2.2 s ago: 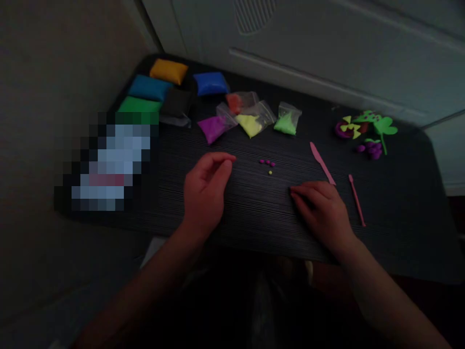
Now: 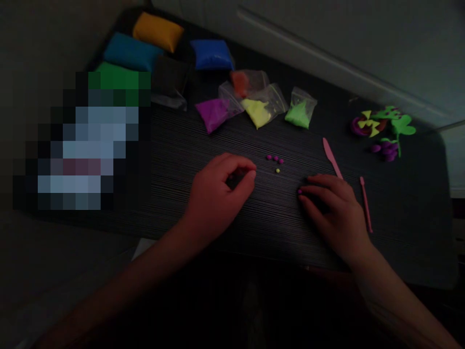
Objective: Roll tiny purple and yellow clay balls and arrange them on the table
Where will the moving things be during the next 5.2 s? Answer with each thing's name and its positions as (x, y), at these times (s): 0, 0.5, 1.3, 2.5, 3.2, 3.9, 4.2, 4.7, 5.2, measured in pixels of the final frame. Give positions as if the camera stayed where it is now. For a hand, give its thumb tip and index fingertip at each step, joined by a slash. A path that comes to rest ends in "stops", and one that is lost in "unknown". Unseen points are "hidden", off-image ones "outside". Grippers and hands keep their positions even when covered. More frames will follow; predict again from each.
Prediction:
pink plastic clay knife: (333, 161) (333, 161) (333, 161) (333, 161) (328, 159) (329, 161) (329, 161) (327, 162) (298, 203)
tiny purple clay ball: (300, 192) (287, 172) (282, 173) stops
tiny yellow clay ball: (278, 171) (278, 171) (277, 173) (278, 176) (275, 179) (274, 187) (275, 183) (277, 189) (280, 192)
left hand: (254, 176)/(258, 172) (275, 177)/(275, 169) (275, 176)/(276, 171) (273, 183)/(277, 175) (268, 199)/(277, 181) (265, 208)/(279, 190) (269, 207)/(279, 186) (275, 194)/(279, 183) (279, 197)/(277, 194)
right hand: (306, 202)/(302, 191) (294, 178)/(289, 170) (287, 179)/(284, 169) (335, 160)/(341, 146) (332, 159)/(328, 148) (326, 162)/(326, 152) (326, 163)/(327, 151) (330, 163)/(329, 163) (305, 214)/(305, 209)

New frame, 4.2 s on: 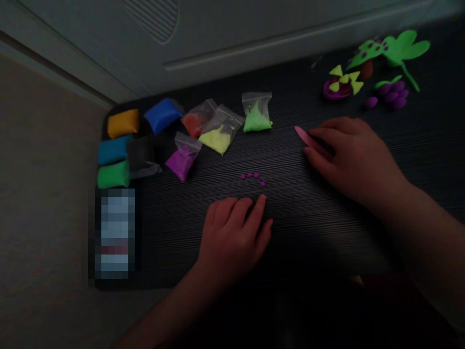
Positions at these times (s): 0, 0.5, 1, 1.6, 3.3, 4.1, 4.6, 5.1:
pink plastic clay knife: (315, 145) (314, 146) (291, 210) (287, 208) (285, 201) (327, 150) stops
tiny yellow clay ball: (263, 196) (266, 202) (270, 203) (266, 202) (264, 193) (264, 193) hidden hidden
left hand: (264, 224)/(266, 199) (262, 211)/(264, 196) (267, 212)/(268, 207) (261, 211)/(262, 200) (89, 250)/(85, 227) (105, 230)/(107, 210) (227, 215)/(231, 204) (265, 207)/(267, 206)
right hand: (309, 153)/(307, 137) (315, 149)/(317, 147) (301, 222)/(300, 216) (300, 223)/(294, 218) (300, 214)/(296, 208) (331, 166)/(330, 147) (271, 202)/(265, 192) (285, 200)/(277, 193)

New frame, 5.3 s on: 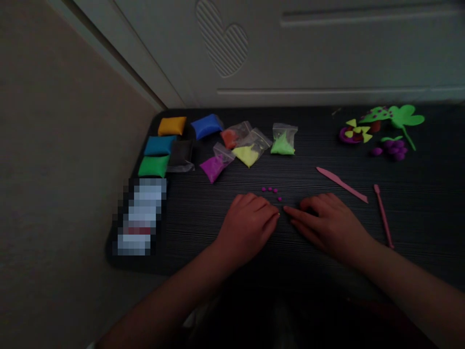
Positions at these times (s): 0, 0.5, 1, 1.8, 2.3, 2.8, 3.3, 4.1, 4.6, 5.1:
tiny purple clay ball: (280, 199) (280, 199) (280, 199) (280, 199) (280, 199) (280, 199) (280, 199) (280, 199) (279, 198) (282, 211)
tiny yellow clay ball: hidden hidden (292, 204) (297, 211) (315, 200) (328, 193) (332, 197) (276, 214) stops
tiny yellow clay piece: (279, 214) (248, 177) (248, 177) hidden hidden hidden hidden hidden (247, 177) (247, 177)
left hand: (277, 215)/(275, 214) (248, 181)/(247, 179) (248, 181)/(248, 178) (248, 181)/(248, 177) (249, 180)/(248, 178) (249, 180)/(248, 179) (249, 180)/(248, 179) (252, 187)/(253, 182) (265, 211)/(267, 205) (273, 216)/(275, 213)
right hand: (298, 224)/(286, 210) (301, 231)/(290, 212) (305, 224)/(292, 206) (305, 218)/(294, 210) (318, 206)/(315, 198) (332, 197)/(322, 193) (338, 197)/(329, 199) (280, 218)/(277, 211) (286, 204)/(281, 195) (288, 216)/(281, 209)

